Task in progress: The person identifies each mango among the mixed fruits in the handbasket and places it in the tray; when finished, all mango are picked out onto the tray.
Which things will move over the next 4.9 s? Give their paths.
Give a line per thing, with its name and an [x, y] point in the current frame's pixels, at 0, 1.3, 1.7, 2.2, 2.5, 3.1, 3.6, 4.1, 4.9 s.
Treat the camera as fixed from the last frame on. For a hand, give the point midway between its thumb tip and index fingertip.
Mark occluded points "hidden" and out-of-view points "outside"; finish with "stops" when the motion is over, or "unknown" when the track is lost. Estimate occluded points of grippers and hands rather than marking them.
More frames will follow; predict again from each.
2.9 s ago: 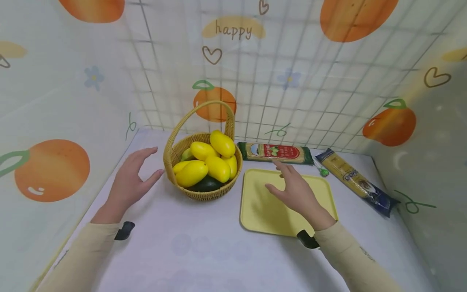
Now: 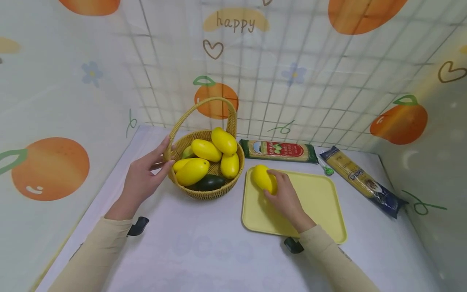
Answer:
yellow mango: [224, 141] [224, 141] [222, 140] [217, 142] [216, 143] [226, 149] [270, 167] [296, 180] [298, 183]
right hand: [264, 181] [235, 146] [225, 141] [219, 144] [218, 145] [228, 152] [271, 170] [299, 183] [301, 181]

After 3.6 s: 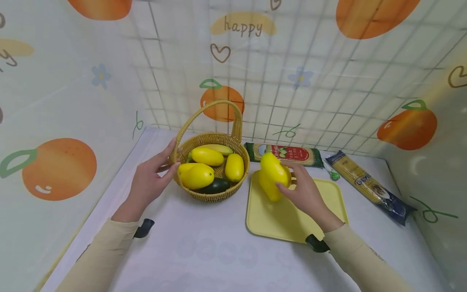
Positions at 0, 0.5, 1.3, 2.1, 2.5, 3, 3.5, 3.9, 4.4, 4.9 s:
yellow mango: [275, 170] [301, 185] [304, 187] stops
yellow mango: [198, 177] [198, 177] [198, 177] [198, 177] [198, 177] [198, 178] [229, 180] [286, 185] [335, 190] [333, 192]
right hand: [277, 174] [304, 187] [307, 185] [235, 179] [198, 178] [197, 180] [229, 183] [288, 187] [337, 190] [336, 195]

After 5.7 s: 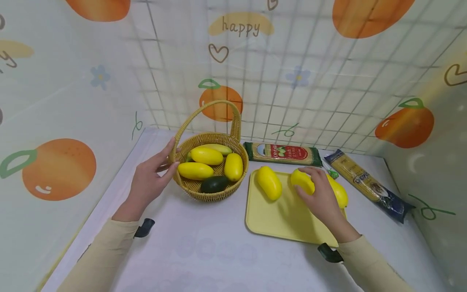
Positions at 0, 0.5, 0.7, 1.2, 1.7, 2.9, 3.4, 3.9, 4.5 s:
yellow mango: [233, 166] [233, 166] [231, 167] [226, 164] [224, 163] [258, 185] [263, 208] [263, 209] [261, 212]
right hand: [294, 178] [240, 164] [227, 160] [223, 161] [221, 163] [255, 188] [259, 211] [259, 212] [258, 194]

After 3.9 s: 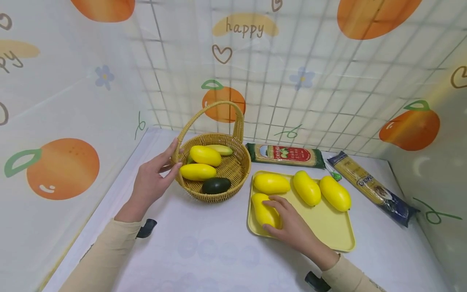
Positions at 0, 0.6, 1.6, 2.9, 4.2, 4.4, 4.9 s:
yellow mango: [206, 156] [206, 156] [204, 154] [206, 156] [250, 169] [266, 178] [293, 206]
right hand: [261, 214] [260, 196] [209, 151] [207, 155] [252, 167] [268, 174] [294, 203]

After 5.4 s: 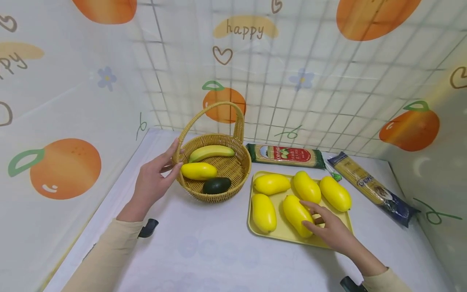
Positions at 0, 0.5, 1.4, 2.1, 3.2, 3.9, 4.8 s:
yellow mango: [198, 171] [198, 171] [198, 171] [198, 171] [197, 168] [196, 170] [220, 164]
right hand: [298, 212] [303, 210] [273, 188] [228, 169] [202, 167] [200, 168] [222, 164]

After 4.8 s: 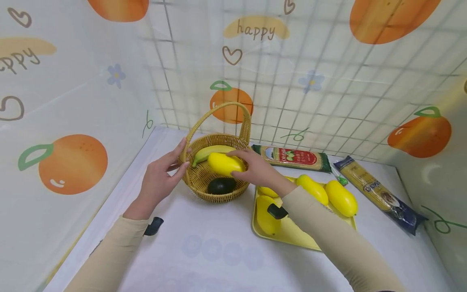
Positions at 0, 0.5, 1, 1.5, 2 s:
yellow mango: [226, 165] [275, 180] [325, 197] [342, 214] [341, 226]
right hand: [228, 165] [276, 180] [326, 200] [342, 218] [341, 228]

